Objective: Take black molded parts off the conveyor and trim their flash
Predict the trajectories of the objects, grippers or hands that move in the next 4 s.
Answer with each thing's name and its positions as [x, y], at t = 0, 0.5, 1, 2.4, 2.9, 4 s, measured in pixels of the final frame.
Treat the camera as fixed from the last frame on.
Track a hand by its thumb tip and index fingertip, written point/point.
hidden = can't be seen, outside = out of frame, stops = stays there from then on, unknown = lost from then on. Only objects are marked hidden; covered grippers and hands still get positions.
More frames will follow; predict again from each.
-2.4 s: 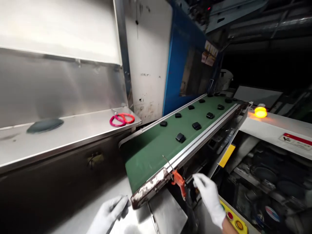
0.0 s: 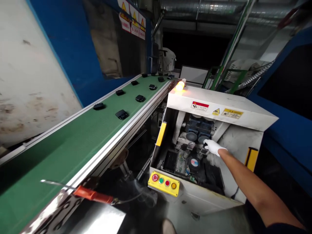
right hand: [203, 146]/[204, 144] [197, 145]/[199, 141] unknown

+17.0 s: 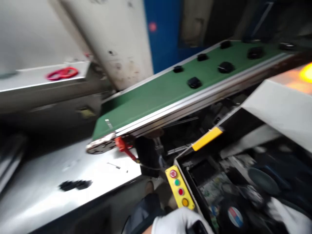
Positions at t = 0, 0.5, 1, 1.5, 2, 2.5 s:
slim metal trimming knife: [116, 166] [116, 166] [104, 183] outside outside outside

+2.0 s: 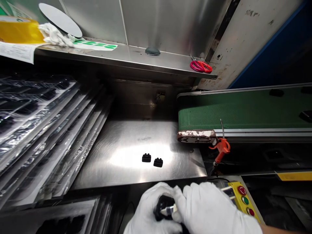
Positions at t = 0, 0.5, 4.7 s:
slim metal trimming knife: [171, 210] [180, 195] [180, 156]
black molded housing: [165, 207] [170, 195] [168, 168]
small black pronged insert: [158, 162] [158, 162] [161, 171]
left hand: [183, 232]/[176, 211] [181, 207]/[177, 190] [168, 176]/[171, 159]
right hand: [173, 206]/[175, 200] [184, 188]/[186, 195] unknown

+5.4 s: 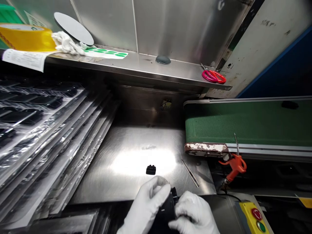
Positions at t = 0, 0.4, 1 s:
black molded housing: [168, 207] [172, 198] [169, 194]
small black pronged insert: [167, 195] [163, 197] [160, 194]
left hand: [172, 188]/[170, 192] [180, 219]/[177, 195] [174, 212]/[174, 191]
right hand: [170, 224]/[177, 221] [178, 209]/[179, 218] [174, 211]/[174, 212]

